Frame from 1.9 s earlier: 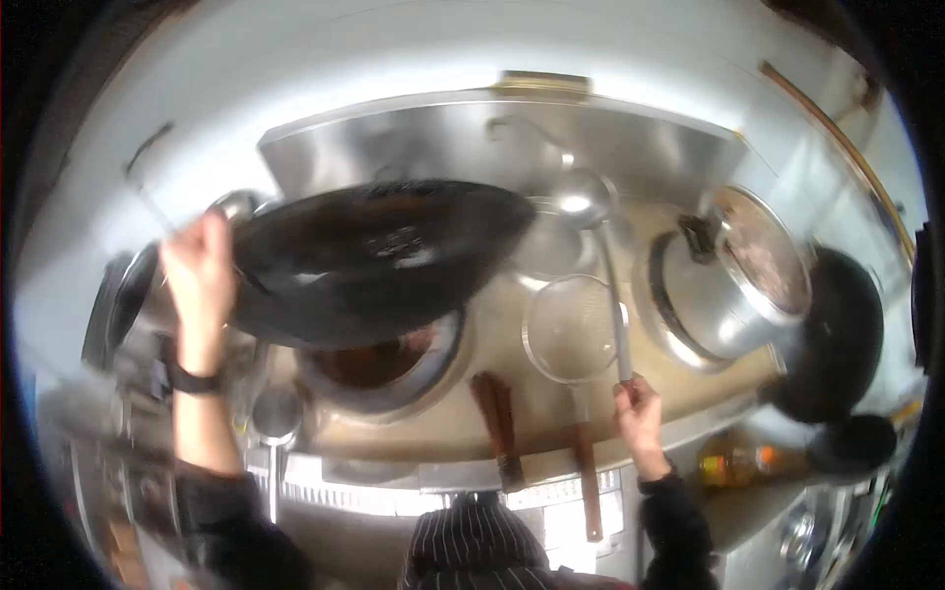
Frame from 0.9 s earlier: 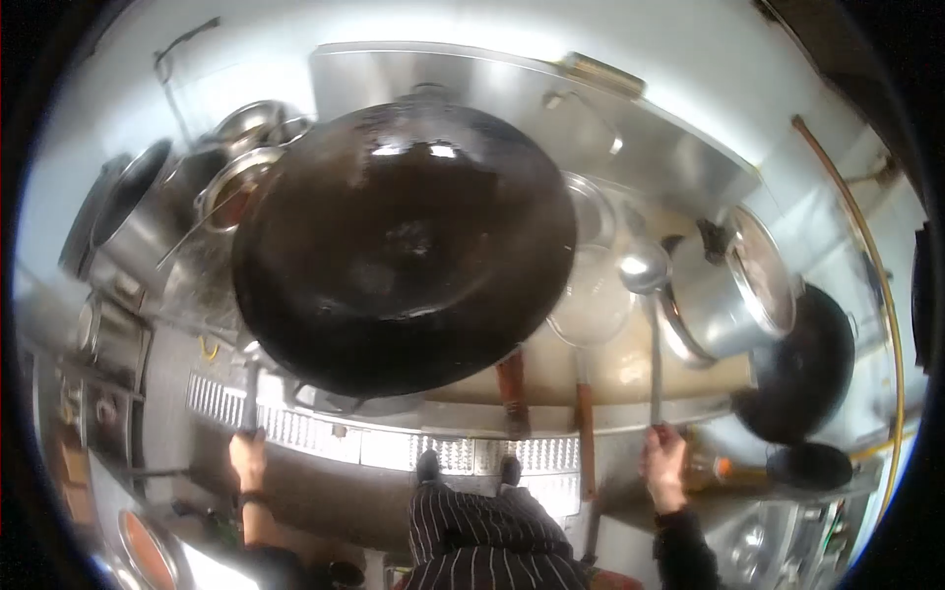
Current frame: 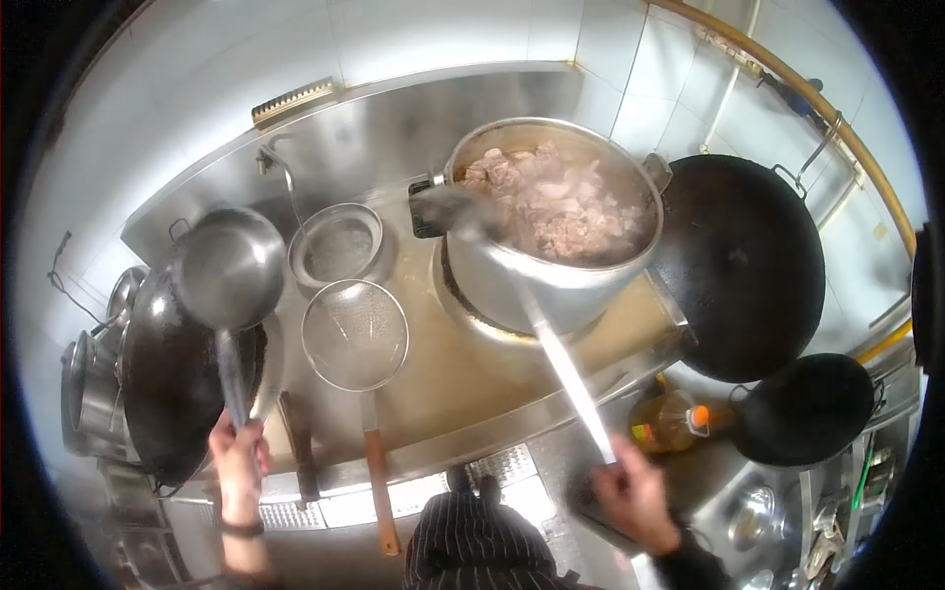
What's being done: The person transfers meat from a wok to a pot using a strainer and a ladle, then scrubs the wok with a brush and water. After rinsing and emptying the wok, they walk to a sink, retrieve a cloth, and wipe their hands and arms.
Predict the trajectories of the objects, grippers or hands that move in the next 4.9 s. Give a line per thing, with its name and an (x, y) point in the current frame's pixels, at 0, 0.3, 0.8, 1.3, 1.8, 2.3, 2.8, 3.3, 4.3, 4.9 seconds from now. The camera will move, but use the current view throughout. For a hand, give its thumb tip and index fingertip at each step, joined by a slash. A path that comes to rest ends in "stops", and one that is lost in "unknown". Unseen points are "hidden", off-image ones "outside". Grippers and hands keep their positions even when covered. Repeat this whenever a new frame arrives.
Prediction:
long-handled steel ladle: (532, 313) (652, 289) (605, 201) (645, 237) (606, 231) (657, 222) (662, 223) (592, 208) (606, 209) (493, 229)
steel water scoop with handle: (229, 283) (289, 255) (316, 243) (327, 244) (336, 235) (361, 155) (463, 102) (380, 127) (352, 363) (352, 363)
left hand: (252, 423)/(248, 416) (296, 339)/(295, 345) (311, 308)/(312, 314) (317, 276)/(319, 276) (315, 270)/(317, 272) (320, 240)/(332, 239) (456, 203)/(453, 187) (366, 282)/(339, 238) (358, 481)/(355, 475) (415, 524)/(413, 517)
right hand: (602, 479)/(612, 442) (737, 412)/(743, 373) (666, 294)/(667, 276) (744, 381)/(746, 321) (684, 331)/(689, 290) (684, 318)/(695, 296) (689, 317)/(699, 311) (659, 279)/(659, 278) (666, 285)/(683, 287) (575, 381)/(570, 371)

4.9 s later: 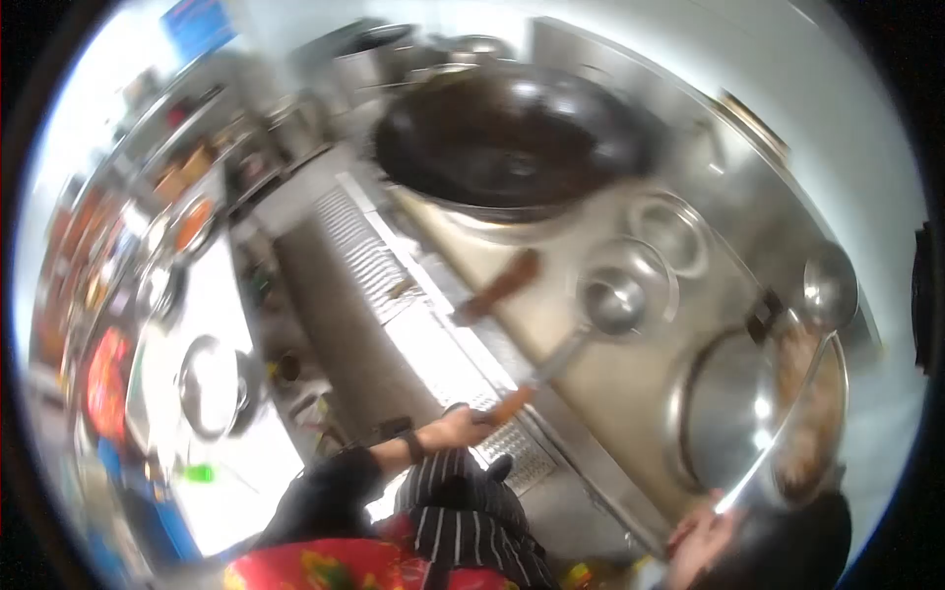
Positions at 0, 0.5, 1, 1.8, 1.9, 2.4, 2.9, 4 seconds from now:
left hand: (489, 429)/(490, 423) (302, 373)/(311, 374) (240, 416)/(244, 413) (307, 577)/(310, 575) (313, 584)/(315, 582) outside outside unknown
right hand: (712, 506)/(714, 498) (579, 403)/(595, 398) (419, 207)/(426, 185) (280, 260)/(272, 233) (255, 335)/(248, 315) (234, 578)/(225, 568) (188, 588)/(186, 579) unknown

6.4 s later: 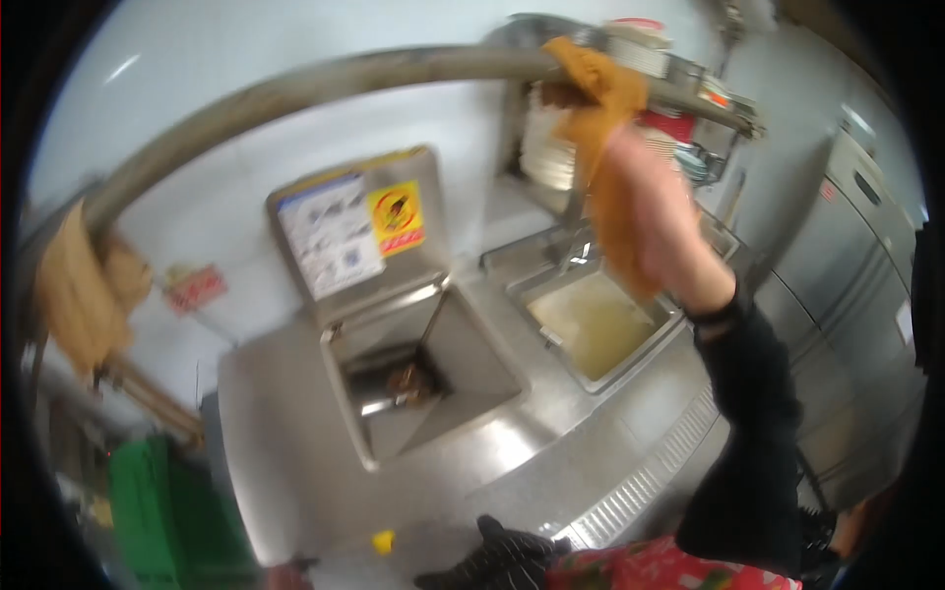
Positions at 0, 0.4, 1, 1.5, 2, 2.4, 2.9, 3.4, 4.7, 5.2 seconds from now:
orange cloth: (608, 155) outside outside hidden hidden hidden hidden hidden hidden hidden
left hand: (275, 575)/(282, 563) outside/(266, 574) unknown
right hand: (610, 140)/(581, 151) outside/(214, 565) outside unknown

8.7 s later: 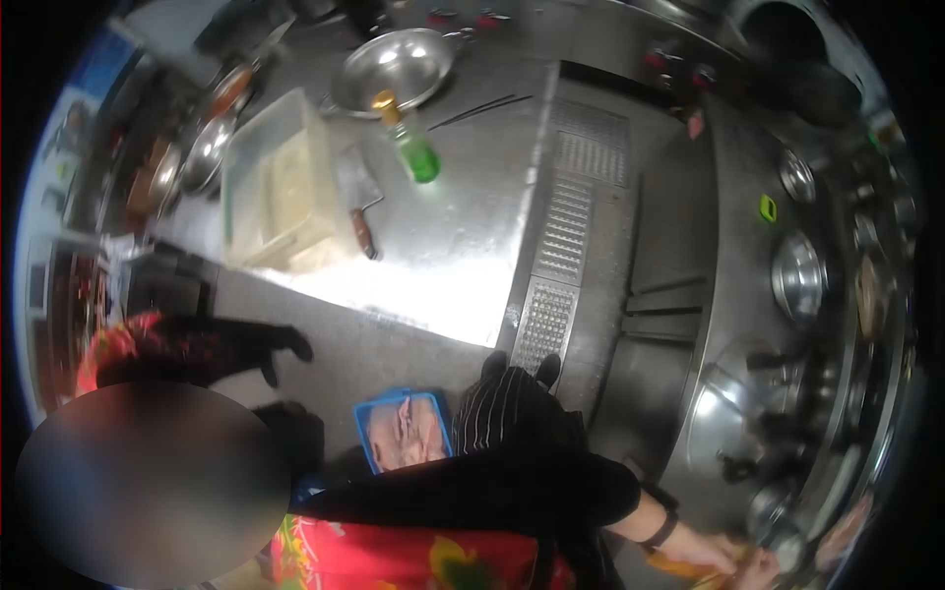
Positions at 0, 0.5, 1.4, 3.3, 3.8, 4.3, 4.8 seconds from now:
orange cloth: (682, 563) (721, 505) (658, 531) hidden hidden hidden (411, 311)
left hand: (734, 568)/(731, 567) (778, 490)/(779, 494) (671, 537)/(667, 536) unknown
right hand: (762, 546)/(753, 548) (794, 460)/(794, 475) outside unknown

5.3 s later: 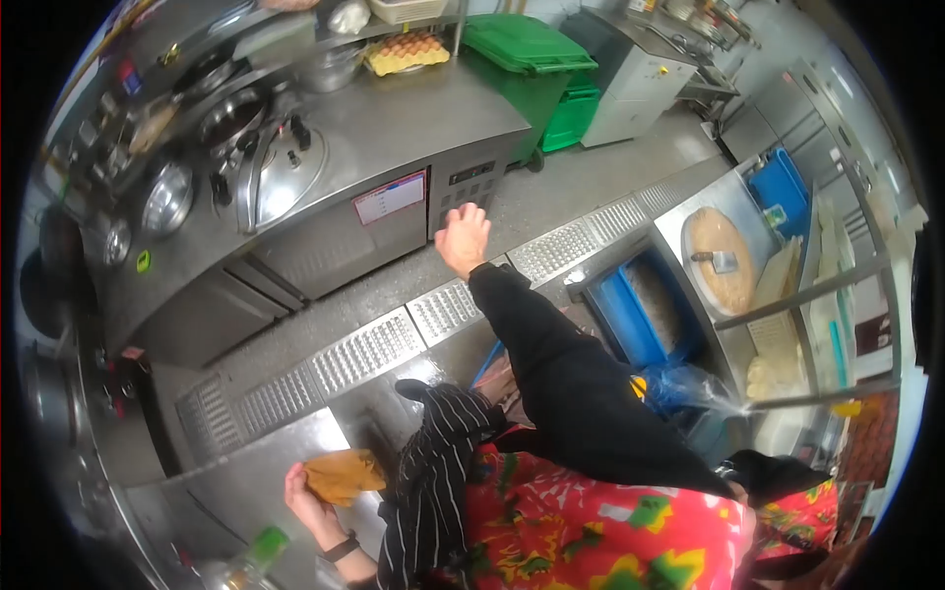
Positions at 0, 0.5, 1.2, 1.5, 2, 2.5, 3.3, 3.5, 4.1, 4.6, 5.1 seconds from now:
orange cloth: (344, 475) (334, 468) (251, 526) (274, 522) (297, 498) (298, 495) (294, 476) (285, 475) (254, 470) (209, 481) (207, 499)
left hand: (298, 473)/(298, 462) (292, 467)/(292, 455) (251, 528)/(237, 519) (264, 527)/(245, 515) (305, 495)/(294, 488) (307, 494)/(298, 487) (318, 472)/(315, 469) (336, 450)/(334, 443) (283, 450)/(280, 443) (228, 454)/(220, 451) (221, 459)/(213, 453)
right hand: (442, 233)/(452, 218) (407, 218)/(416, 210) (419, 292)/(421, 292) (432, 293)/(433, 295) (423, 283)/(422, 294) (384, 317)/(383, 310) (286, 474)/(257, 460) (306, 541)/(246, 515) (319, 559)/(302, 570) (306, 568)/(300, 586) (289, 571)/(276, 589)

